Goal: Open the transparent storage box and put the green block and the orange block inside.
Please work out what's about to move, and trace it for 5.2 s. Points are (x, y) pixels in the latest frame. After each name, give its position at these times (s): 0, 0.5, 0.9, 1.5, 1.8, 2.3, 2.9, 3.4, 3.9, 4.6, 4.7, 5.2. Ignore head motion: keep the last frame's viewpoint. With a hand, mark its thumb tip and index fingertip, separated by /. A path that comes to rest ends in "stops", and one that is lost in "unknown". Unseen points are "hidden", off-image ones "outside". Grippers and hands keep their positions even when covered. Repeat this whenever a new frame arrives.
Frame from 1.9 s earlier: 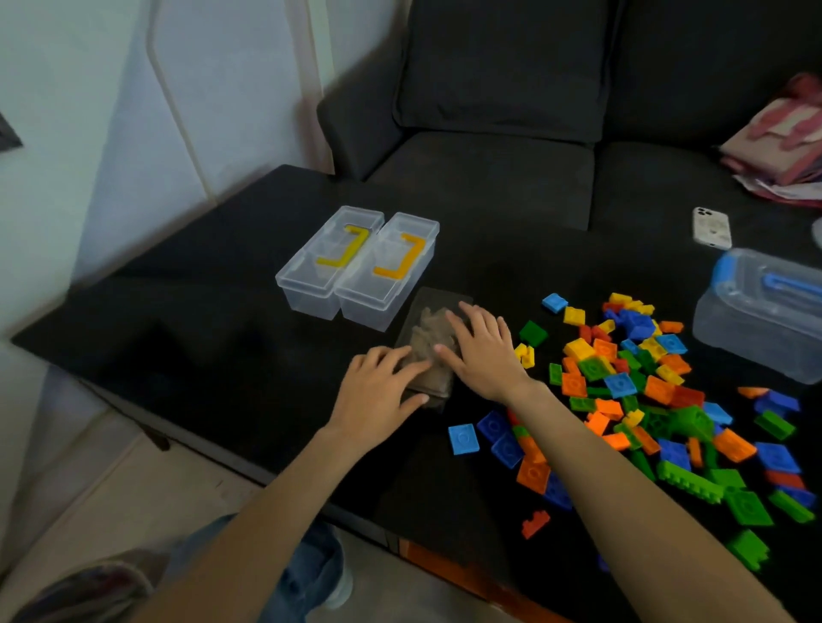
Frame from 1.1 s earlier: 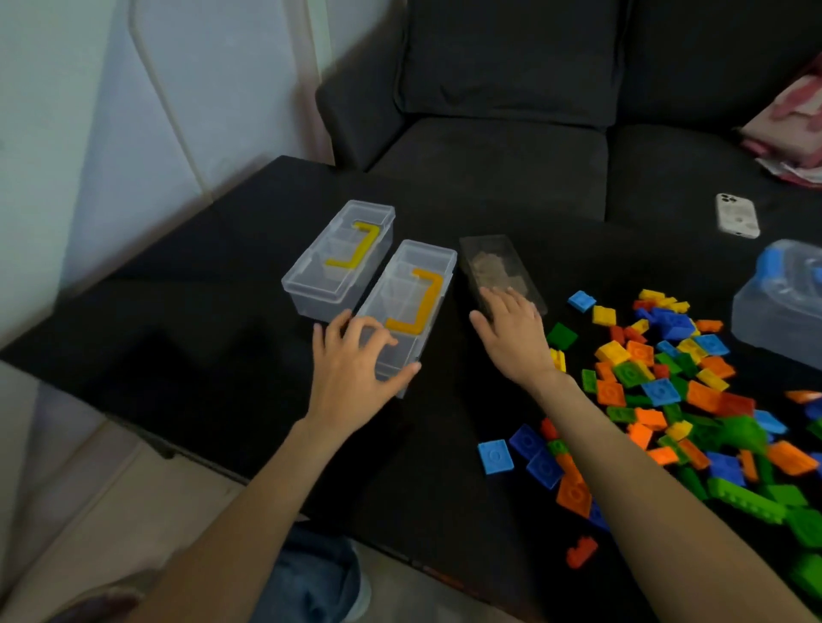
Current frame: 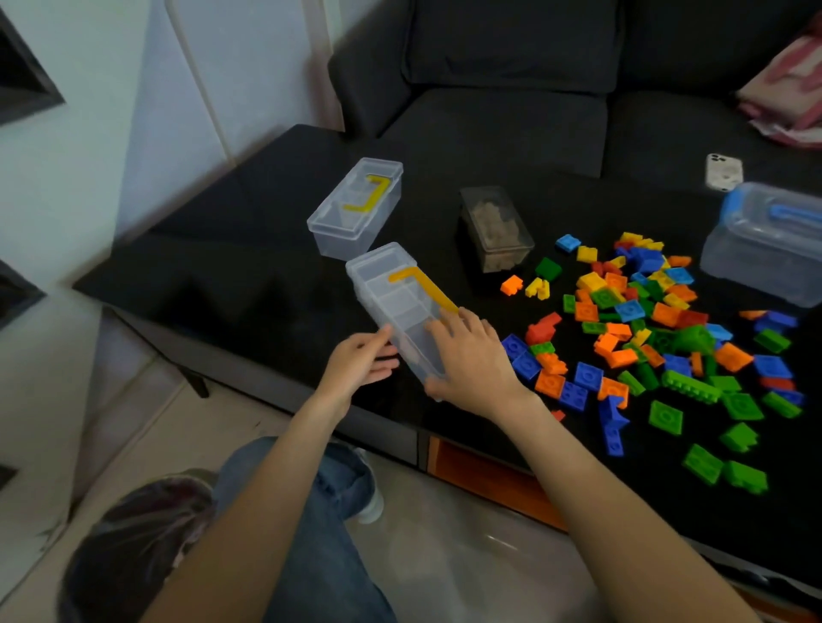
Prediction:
clear storage box with orange handle: (408, 315) (412, 324) (414, 320) (418, 333) (395, 324) (417, 304) (435, 321) stops
bunch of green blocks with a long brick: (709, 439) (709, 439) (709, 439) (709, 439) (709, 439) (709, 439) (709, 439) (709, 439) (696, 433) (702, 428) (698, 427) (675, 402)
left hand: (390, 326)/(390, 336) (353, 307)/(357, 310) (352, 304)/(357, 308) (373, 346)/(375, 317) (381, 351)/(376, 345) (422, 337)/(415, 324) (442, 354)/(444, 326) (654, 434)/(663, 382) (674, 436)/(678, 387) (688, 451)/(696, 381) (673, 444)/(686, 384) (668, 431)/(666, 388)
right hand: (424, 379)/(428, 322) (424, 367)/(432, 324) (415, 358)/(428, 326) (511, 309)/(523, 285) (484, 279)/(494, 257) (490, 323)/(491, 280) (519, 328)/(514, 293) (709, 477)/(759, 436) (677, 457)/(733, 402) (702, 455)/(719, 400) (709, 449)/(730, 399) (677, 404)/(696, 373)

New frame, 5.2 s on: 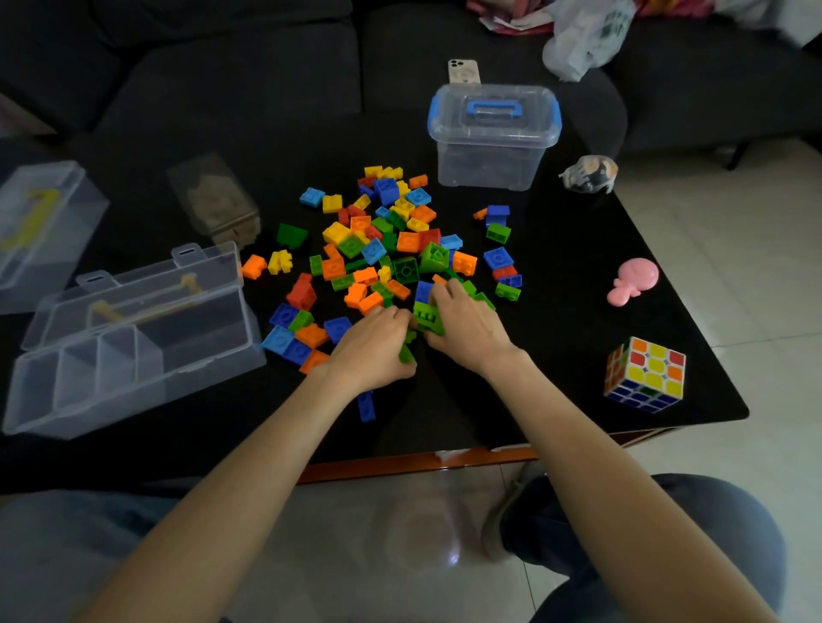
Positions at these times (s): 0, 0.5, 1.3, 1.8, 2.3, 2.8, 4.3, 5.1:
bunch of green blocks with a long brick: (425, 328) (420, 327) (432, 309) (316, 261) (189, 333) (190, 343) stops
handful of green blocks: hidden hidden hidden hidden hidden (376, 267) (424, 279) (373, 270)
handful of green blocks: hidden hidden hidden hidden hidden (434, 305) (504, 261) (420, 223)
left hand: (421, 359)/(413, 318) (420, 340)/(416, 292) (420, 315)/(425, 282) (304, 273)/(302, 232) (178, 344)/(180, 308) (167, 292)/(177, 283) (433, 292)/(432, 260) (389, 284)/(389, 248)
right hand: (425, 330)/(433, 293) (419, 331)/(429, 288) (421, 311)/(427, 292) (313, 266)/(309, 239) (163, 319)/(181, 302) (213, 261)/(199, 257) (487, 274)/(497, 247) (418, 237)/(413, 207)

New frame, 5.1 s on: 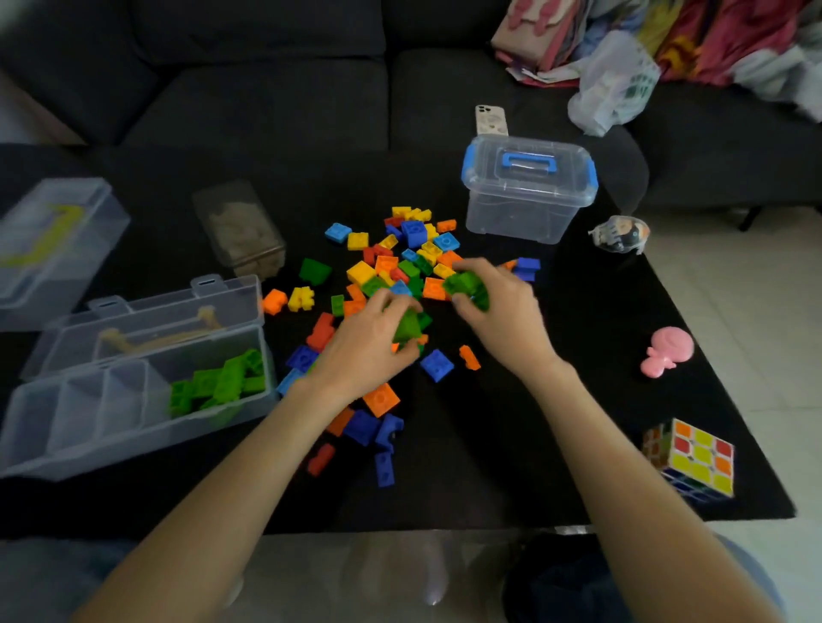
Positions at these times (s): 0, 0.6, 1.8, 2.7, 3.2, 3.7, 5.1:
handful of green blocks: (410, 326) (159, 385) hidden hidden hidden hidden hidden
handful of green blocks: (467, 286) (177, 355) hidden hidden hidden hidden hidden
handful of green blocks: hidden hidden (372, 288) (371, 287) (374, 317) (364, 323) (187, 357)
handful of green blocks: hidden hidden hidden (419, 275) (432, 307) (429, 321) (306, 315)
left hand: (421, 338)/(424, 300) (182, 388)/(188, 337) (351, 308)/(357, 279) (376, 299)/(378, 276) (379, 324)/(392, 305) (370, 331)/(378, 310) (215, 372)/(215, 336)
right hand: (456, 293)/(453, 261) (193, 365)/(196, 324) (395, 294)/(389, 274) (408, 286)/(408, 266) (430, 318)/(418, 316) (420, 326)/(419, 309) (290, 307)/(292, 313)

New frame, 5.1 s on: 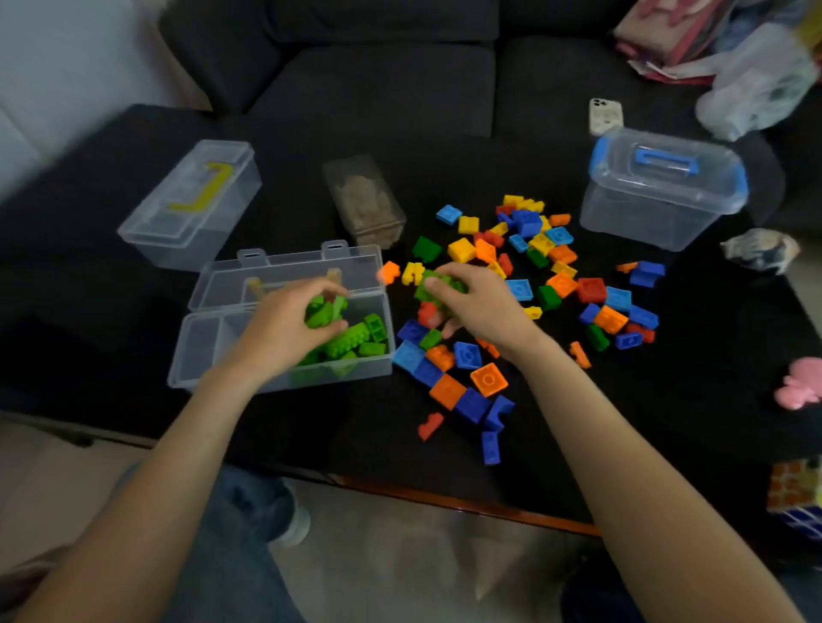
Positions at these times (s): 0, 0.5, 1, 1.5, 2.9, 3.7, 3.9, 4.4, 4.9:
handful of green blocks: (325, 311) (319, 331) (335, 346) (321, 341) hidden hidden hidden hidden hidden
handful of green blocks: (439, 288) (353, 326) (357, 334) (351, 327) hidden hidden hidden hidden hidden
square orange block: (441, 357) (442, 358) (443, 358) (444, 359) (401, 306) (377, 327) (371, 332) (376, 346) (374, 334)
left hand: (346, 329)/(349, 297) (329, 340)/(333, 304) (330, 346)/(343, 327) (449, 338)/(470, 315) (409, 323)/(404, 293) (313, 337)/(311, 321) (313, 329)/(315, 320) (333, 338)/(337, 313) (327, 334)/(326, 309)
right hand: (426, 278)/(423, 285) (347, 334)/(345, 304) (366, 327)/(353, 322) (510, 335)/(498, 316) (462, 311)/(452, 294) (347, 323)/(351, 309) (347, 330)/(343, 307) (366, 334)/(354, 332) (364, 338)/(362, 315)

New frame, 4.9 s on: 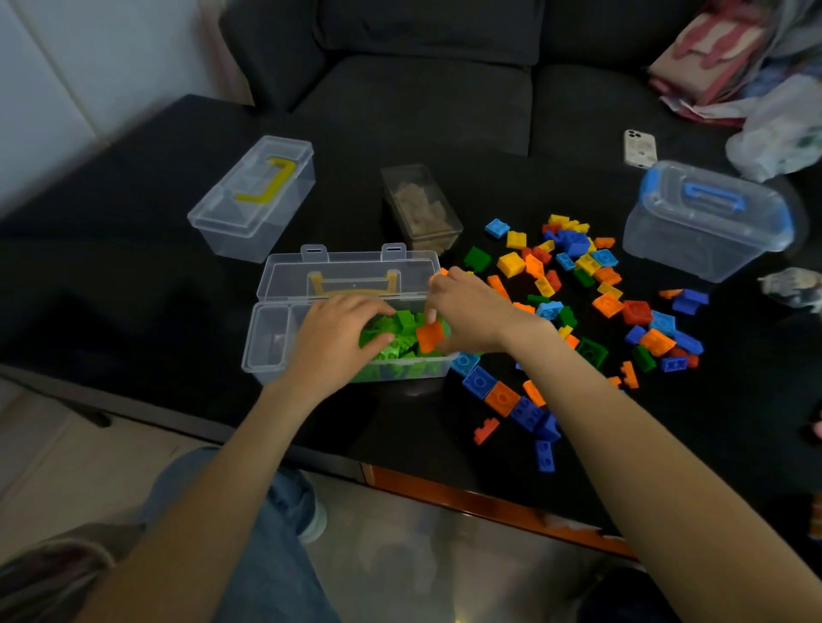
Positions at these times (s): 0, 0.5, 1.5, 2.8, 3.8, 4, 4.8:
square orange block: (430, 337) (340, 329) (342, 351) (342, 351) hidden hidden hidden
handful of orange blocks: hidden hidden (504, 392) (521, 316) (339, 340) (342, 336) (347, 353)
handful of orange blocks: (543, 389) (543, 389) (548, 387) (653, 367) (356, 305) (345, 303) (345, 329)
left hand: (395, 333)/(393, 309) (331, 358)/(306, 304) (509, 403)/(516, 371) (526, 324)/(529, 295) (341, 345)/(346, 328) (335, 350)/(342, 322) (339, 342)/(341, 322)
right hand: (427, 340)/(424, 317) (327, 328)/(331, 309) (546, 387)/(528, 376) (640, 371)/(642, 338) (354, 320)/(353, 288) (350, 314)/(331, 281) (342, 332)/(334, 314)

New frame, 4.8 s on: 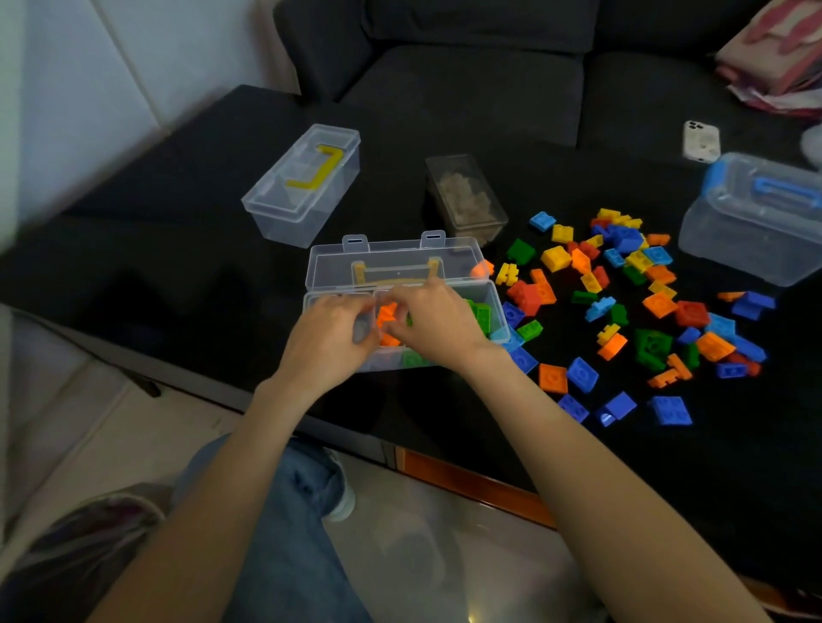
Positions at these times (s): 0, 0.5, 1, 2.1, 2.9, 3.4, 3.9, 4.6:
small orange block: (482, 270) (482, 270) (482, 270) (482, 270) (494, 262) (383, 315) stops
flat orange blocks: (542, 286) (542, 286) (542, 286) (542, 286) (542, 286) (542, 286) (551, 287) (552, 304)
orange block: hidden hidden hidden (581, 261) (581, 261) (581, 261) (581, 261) (602, 287)
left hand: (381, 327)/(383, 308) (381, 330)/(382, 307) (377, 331)/(378, 311) (374, 334)/(373, 303) (386, 332)/(391, 308) (375, 337)/(369, 294) (574, 295)/(580, 255) (565, 317)/(579, 277)
right hand: (384, 317)/(377, 300) (382, 326)/(381, 309) (389, 297)/(389, 284) (377, 311)/(380, 319) (484, 267)/(485, 252) (386, 324)/(378, 288) (621, 319)/(611, 298) (603, 287)/(598, 264)

